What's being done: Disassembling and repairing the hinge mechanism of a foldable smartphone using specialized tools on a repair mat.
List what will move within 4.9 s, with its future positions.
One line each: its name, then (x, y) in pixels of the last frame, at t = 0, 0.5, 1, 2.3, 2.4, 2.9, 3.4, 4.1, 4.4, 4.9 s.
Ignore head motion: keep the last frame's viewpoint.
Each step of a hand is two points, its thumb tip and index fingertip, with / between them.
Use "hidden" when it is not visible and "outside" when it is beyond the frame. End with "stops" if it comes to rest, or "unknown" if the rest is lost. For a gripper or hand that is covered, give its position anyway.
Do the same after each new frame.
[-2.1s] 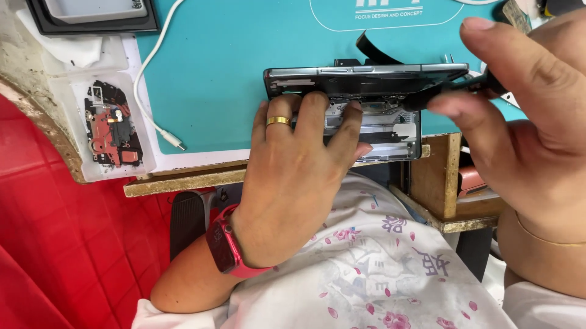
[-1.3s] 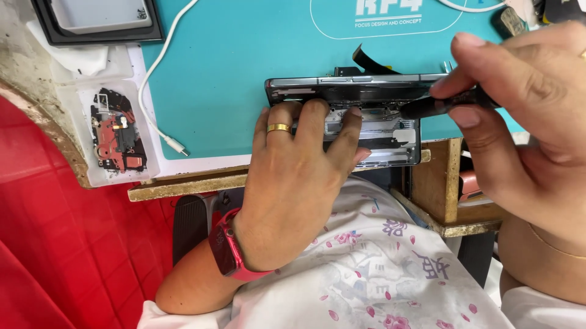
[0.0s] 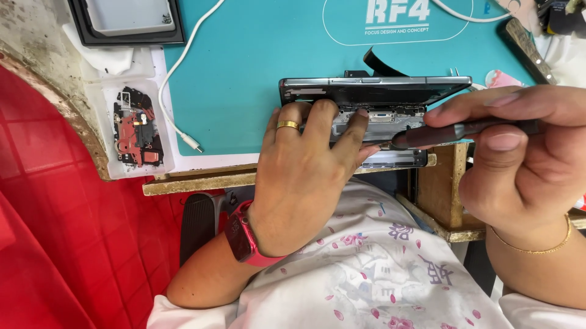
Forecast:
foldable phone chassis: (364, 119) (365, 118) (358, 119) (355, 116) (355, 116) (354, 118) (357, 118) (357, 117) (357, 117) (351, 118)
dark precision screwdriver: (458, 132) (451, 132) (438, 113) (414, 95) (411, 90) (411, 97) (447, 115) (429, 124) (431, 124) (399, 104)
left hand: (376, 145)/(359, 111) (376, 145)/(360, 112) (365, 146)/(340, 128) (352, 133)/(338, 118) (352, 133)/(338, 119) (355, 135)/(338, 117) (354, 136)/(338, 122) (345, 131)/(339, 117) (347, 132)/(338, 117) (351, 180)/(323, 114)
right hand: (507, 125)/(509, 110) (492, 128)/(501, 110) (473, 113)/(471, 89) (410, 95)/(417, 43) (416, 89)/(410, 42) (425, 89)/(421, 64) (506, 112)/(501, 77) (474, 123)/(483, 97) (475, 123)/(484, 97) (432, 102)/(423, 78)

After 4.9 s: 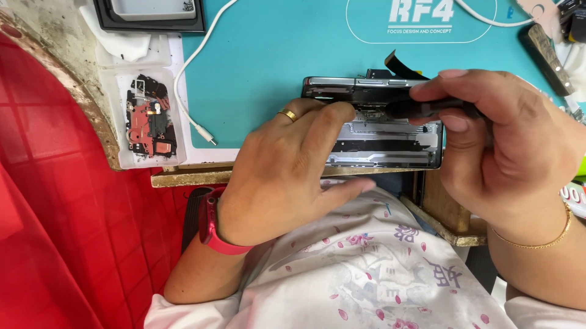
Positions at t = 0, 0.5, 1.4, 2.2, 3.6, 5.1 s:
dark precision screwdriver: (427, 108) (426, 109) (420, 104) (428, 95) (439, 118) (437, 115)
left hand: (369, 182)/(346, 114) (341, 171)/(346, 114) (346, 169)/(348, 119) (349, 169)/(349, 118) (354, 136)/(351, 129) (349, 128)/(348, 130)
right hand: (463, 107)/(453, 82) (474, 113)/(427, 88) (441, 101)/(432, 73) (422, 96)/(441, 45) (479, 119)/(485, 74) (479, 117)/(488, 71)

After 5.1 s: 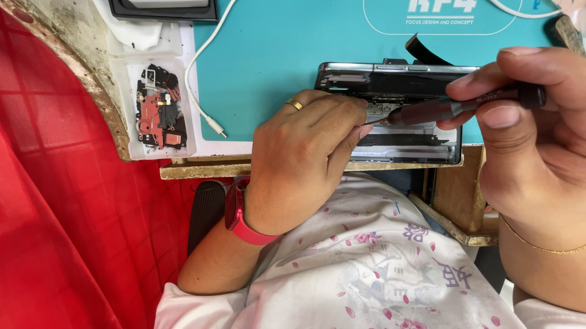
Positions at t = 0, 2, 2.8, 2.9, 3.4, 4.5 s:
foldable phone chassis: (392, 110) (435, 88) (394, 119) (386, 118) (379, 117) (407, 118)
dark precision screwdriver: (456, 107) hidden (419, 84) (404, 91) (393, 90) outside
left hand: (363, 119)/(361, 122) (388, 131)/(391, 88) (355, 127)/(355, 107) (349, 127)/(351, 108) (346, 125)/(348, 106) (352, 129)/(351, 130)
right hand: (503, 109)/(514, 60) (396, 93)/(386, 103) (414, 92)/(421, 46) (416, 87)/(405, 53) (402, 90)/(397, 52) outside

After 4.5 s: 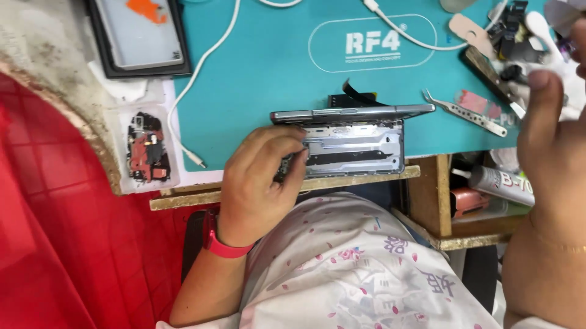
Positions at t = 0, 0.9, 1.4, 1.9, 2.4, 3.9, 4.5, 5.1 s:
foldable phone chassis: (346, 135) (352, 144) (348, 152) (350, 130) (318, 106) (316, 99) stops
left hand: (302, 149)/(300, 150) (317, 200)/(341, 180) (289, 170)/(293, 192) (302, 170)/(301, 127) (284, 71)/(293, 62) (307, 151)/(280, 103) (307, 152)/(282, 103) (314, 155)/(327, 129)
right hand: (533, 78)/(561, 34) (440, 180)/(421, 158) (406, 208)/(386, 162) (392, 208)/(375, 161) (455, 175)/(448, 156) (375, 132)/(375, 131) (363, 138)/(365, 141) (370, 148)/(371, 143)

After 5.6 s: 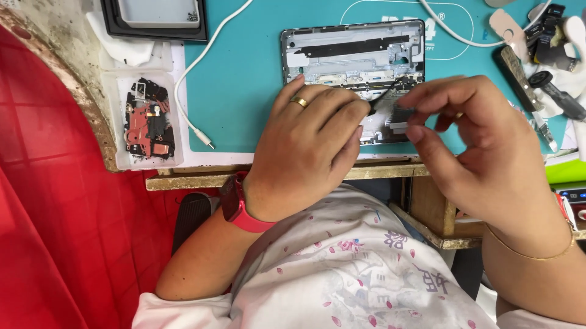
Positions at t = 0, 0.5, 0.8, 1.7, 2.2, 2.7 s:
left hand: (356, 122)/(363, 113) (347, 138)/(364, 129) (362, 133)/(374, 126) (355, 131)/(377, 120) stops
right hand: (415, 130)/(426, 111) (431, 116)/(436, 104) (407, 139)/(408, 130) (398, 138)/(395, 141) (382, 145)/(402, 133) (388, 139)/(408, 111)

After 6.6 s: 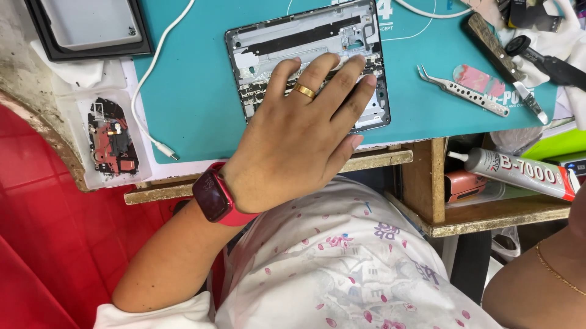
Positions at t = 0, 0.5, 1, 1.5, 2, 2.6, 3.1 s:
thin black adhesive strip: hidden (465, 140) (366, 136) hidden hidden hidden hidden
left hand: (360, 134)/(371, 78) (384, 153)/(395, 77) (324, 133)/(324, 99) (224, 135)/(244, 110) (236, 129)/(251, 120) (234, 127)/(251, 121) (236, 128)/(258, 124)

